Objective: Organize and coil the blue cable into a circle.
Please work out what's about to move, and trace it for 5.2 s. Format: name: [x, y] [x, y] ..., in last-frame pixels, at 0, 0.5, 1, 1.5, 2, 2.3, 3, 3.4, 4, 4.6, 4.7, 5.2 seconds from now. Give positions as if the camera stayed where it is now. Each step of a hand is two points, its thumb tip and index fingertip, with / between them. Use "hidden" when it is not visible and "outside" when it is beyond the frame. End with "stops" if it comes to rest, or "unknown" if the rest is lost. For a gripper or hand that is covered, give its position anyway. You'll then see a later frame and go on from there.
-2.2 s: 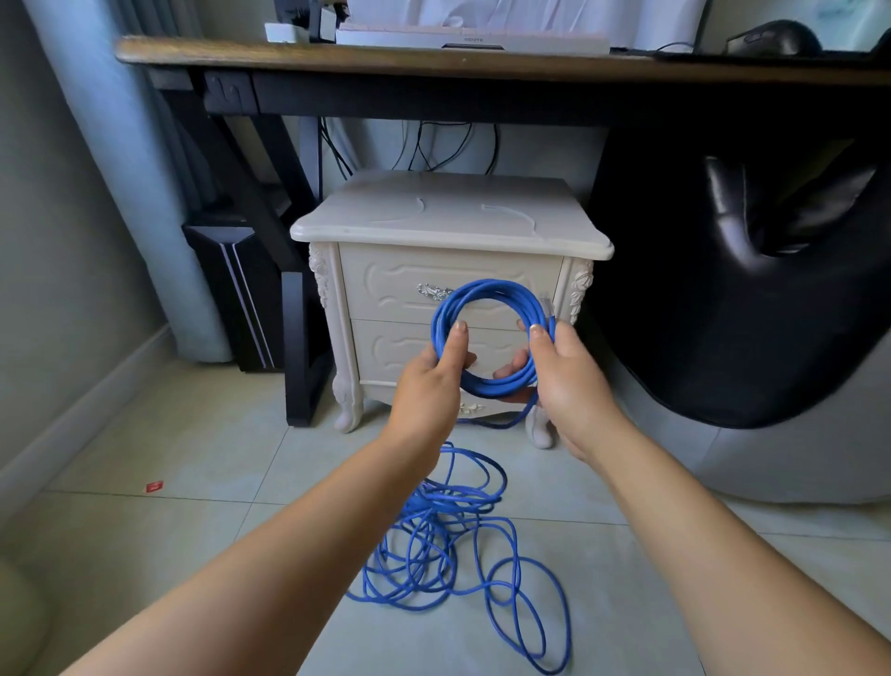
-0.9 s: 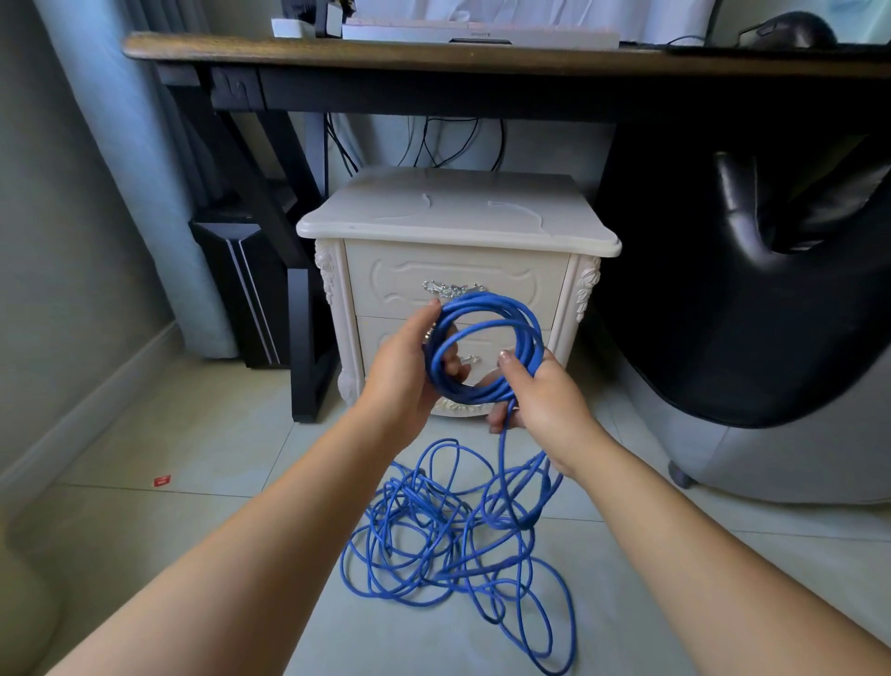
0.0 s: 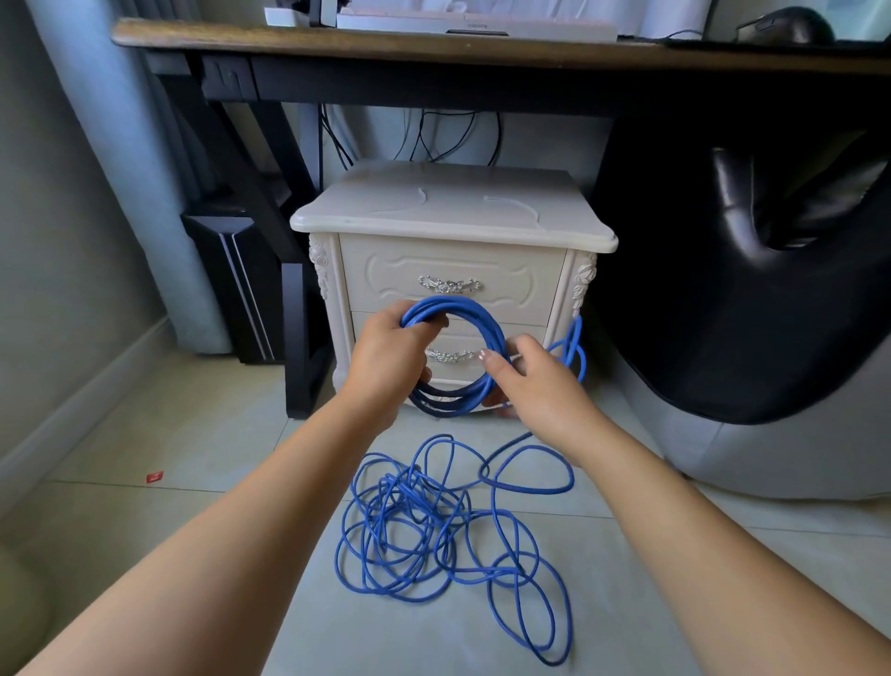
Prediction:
blue ethernet cable: [457, 401] [476, 388] [470, 425] [499, 384] [571, 301] [587, 301] [543, 374] [498, 441] [477, 430] [468, 425] [470, 420] [468, 414]
left hand: [432, 318]/[443, 321] [456, 318]/[456, 330] [489, 324]/[469, 340] [450, 303]/[484, 332] [522, 459]/[499, 386] [526, 421]/[517, 417] [459, 336]/[465, 348] [506, 367]/[509, 387] [471, 354]/[443, 330] [423, 340]/[429, 299] [415, 339]/[426, 300] [420, 348]/[431, 299]
right hand: [479, 346]/[487, 357] [496, 338]/[488, 338] [492, 345]/[493, 351] [517, 322]/[517, 336] [566, 296]/[565, 297] [571, 297]/[570, 290] [574, 343]/[570, 357] [537, 370]/[542, 378] [505, 345]/[507, 356] [521, 383]/[533, 410] [518, 357]/[534, 388] [489, 346]/[486, 374]

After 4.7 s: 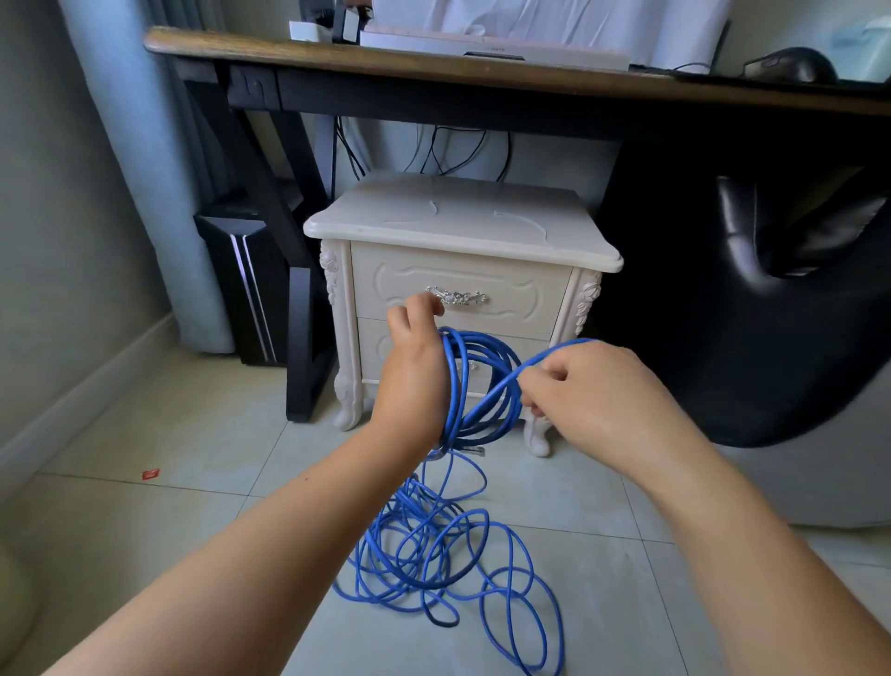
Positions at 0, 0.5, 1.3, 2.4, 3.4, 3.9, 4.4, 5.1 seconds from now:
blue ethernet cable: [476, 429] [473, 423] [468, 418] [458, 416] [483, 475] [475, 408] [489, 428] [490, 428]
left hand: [425, 348]/[437, 310] [429, 357]/[441, 310] [443, 331]/[467, 315] [459, 293]/[439, 345] [534, 375]/[499, 387] [446, 292]/[448, 322] [478, 345]/[476, 332] [477, 343]/[469, 333]
right hand: [527, 370]/[541, 401] [497, 358]/[493, 385] [472, 362]/[486, 305] [475, 351]/[473, 367] [481, 380]/[486, 345] [492, 368]/[489, 365] [516, 347]/[509, 354] [519, 338]/[513, 355]

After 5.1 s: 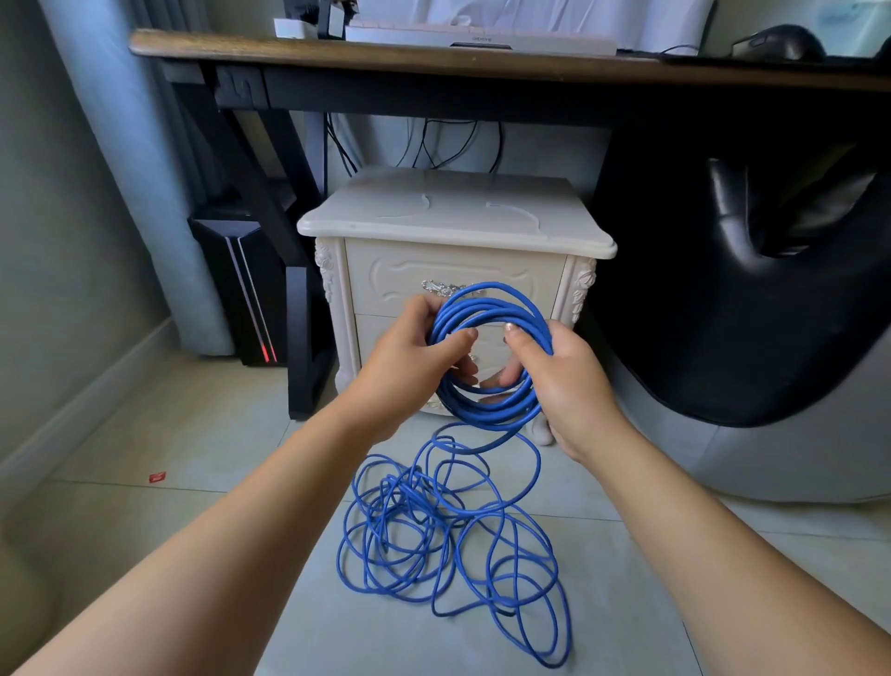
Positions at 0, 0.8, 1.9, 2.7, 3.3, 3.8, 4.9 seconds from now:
blue ethernet cable: [487, 415] [493, 415] [491, 414] [462, 412] [460, 403] [494, 405] [482, 425]
left hand: [471, 332]/[464, 323] [467, 347]/[474, 338] [485, 350]/[484, 348] [434, 331]/[452, 322] [420, 338]/[436, 320] [469, 353]/[473, 346] [472, 345]/[475, 339]
right hand: [513, 326]/[508, 343] [496, 338]/[507, 342] [511, 350]/[519, 362] [478, 341]/[468, 351] [469, 376]/[469, 369] [518, 354]/[517, 342] [493, 362]/[503, 363]

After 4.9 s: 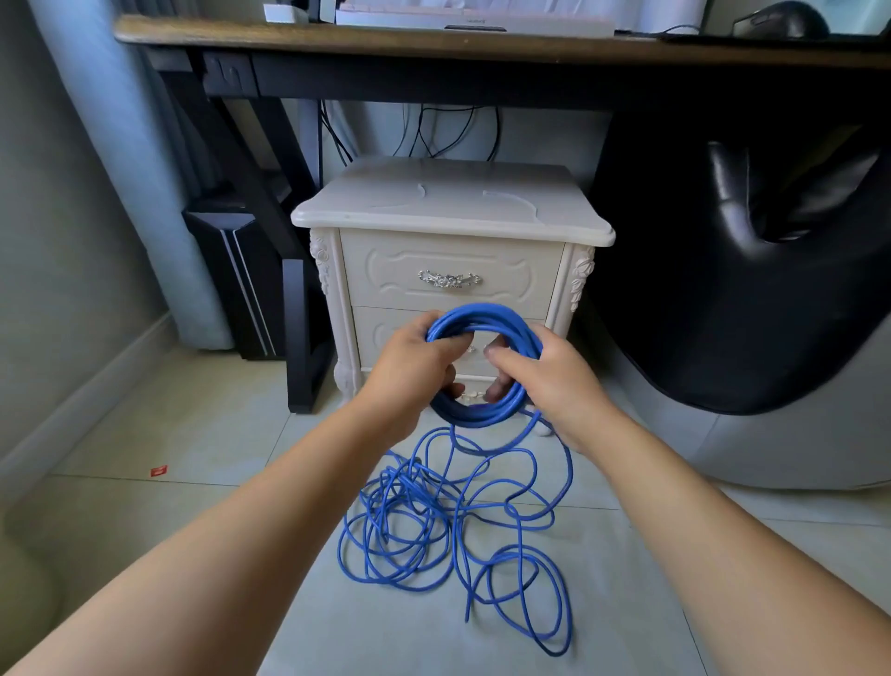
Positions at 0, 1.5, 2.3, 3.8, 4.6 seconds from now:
blue ethernet cable: [477, 415] [485, 404] [469, 411] [467, 411] [478, 440]
left hand: [466, 335]/[470, 329] [475, 339]/[473, 345] [439, 333]/[461, 327] [451, 321]/[457, 322] [468, 363]/[486, 333]
right hand: [488, 351]/[498, 352] [501, 340]/[507, 350] [477, 348]/[485, 347] [462, 353]/[483, 356] [484, 383]/[472, 370]

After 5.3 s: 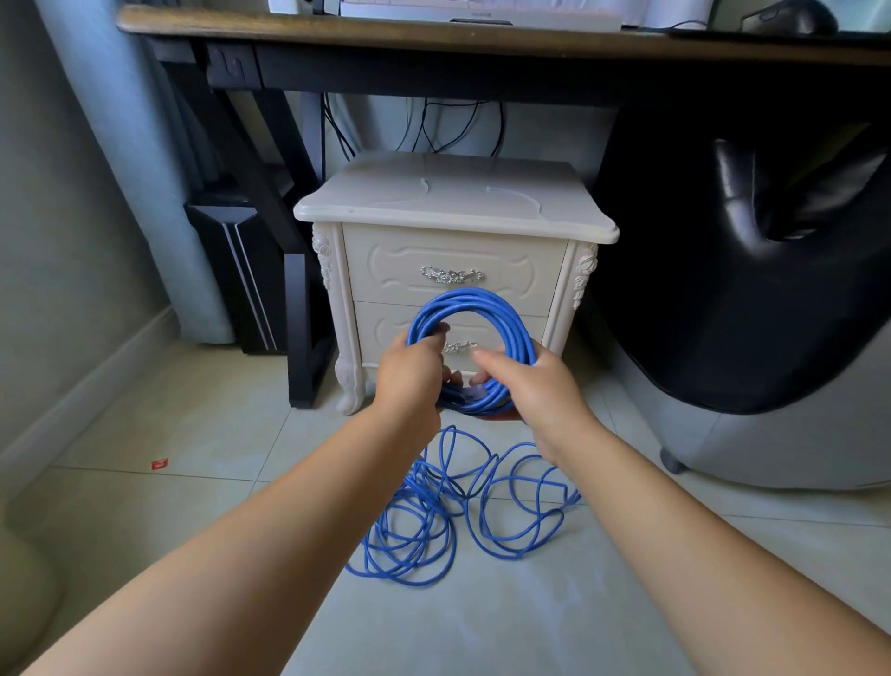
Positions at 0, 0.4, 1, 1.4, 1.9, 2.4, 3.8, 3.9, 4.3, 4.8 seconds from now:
blue ethernet cable: [476, 401] [477, 433] [451, 403] [465, 396] [480, 422] [471, 419] [471, 422] [466, 401] [480, 392] [476, 424]
left hand: [444, 335]/[453, 331] [477, 353]/[481, 324] [429, 321]/[437, 326] [437, 331]/[450, 329] [468, 389]/[500, 312] [466, 341]/[470, 343] [446, 324]/[456, 325] [437, 314]/[445, 316] [450, 329]/[458, 331] [475, 354]/[468, 348]
right hand: [478, 351]/[490, 362] [495, 377]/[490, 374] [453, 359]/[483, 363] [471, 358]/[484, 343] [505, 378]/[489, 363] [489, 361]/[492, 345] [475, 355]/[479, 350] [471, 350]/[480, 357] [490, 364]/[491, 353] [500, 368]/[484, 361]

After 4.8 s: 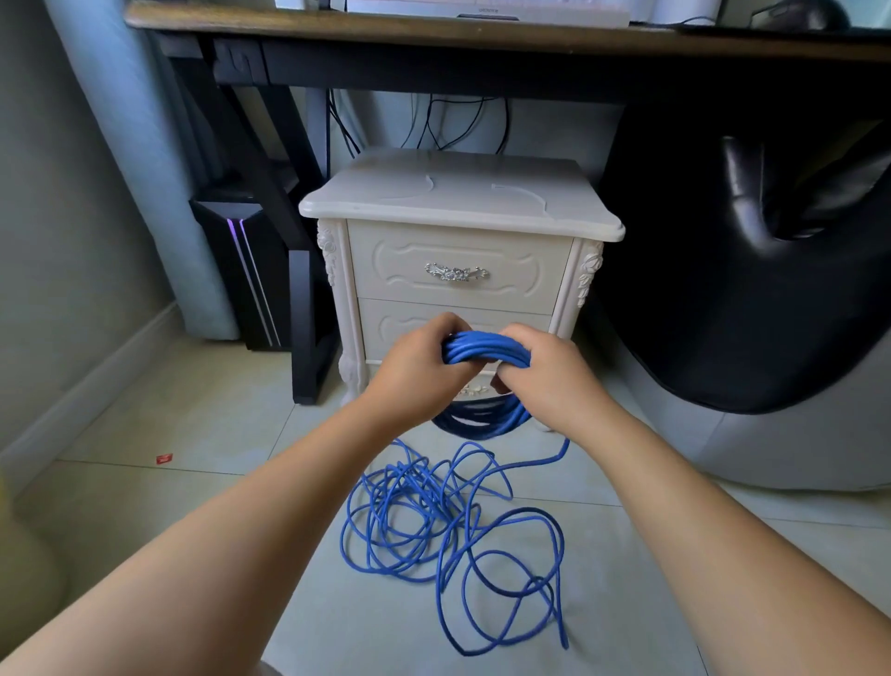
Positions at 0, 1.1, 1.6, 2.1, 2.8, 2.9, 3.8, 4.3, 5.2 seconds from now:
blue ethernet cable: [480, 421] [516, 412] [498, 424] [498, 411] [472, 415] [477, 408] [562, 363] [489, 420] [483, 441]
left hand: [480, 351]/[473, 345] [520, 351]/[509, 309] [495, 327]/[494, 332] [477, 331]/[476, 339] [477, 353]/[467, 355] [474, 339]/[462, 349] [512, 345]/[514, 376] [425, 303]/[461, 317] [493, 392]/[489, 375]
right hand: [505, 365]/[489, 358] [541, 358]/[538, 342] [510, 349]/[518, 336] [506, 358]/[525, 348] [491, 358]/[484, 345] [491, 349]/[489, 333] [594, 326]/[587, 343] [498, 346]/[505, 346] [497, 368]/[477, 305]

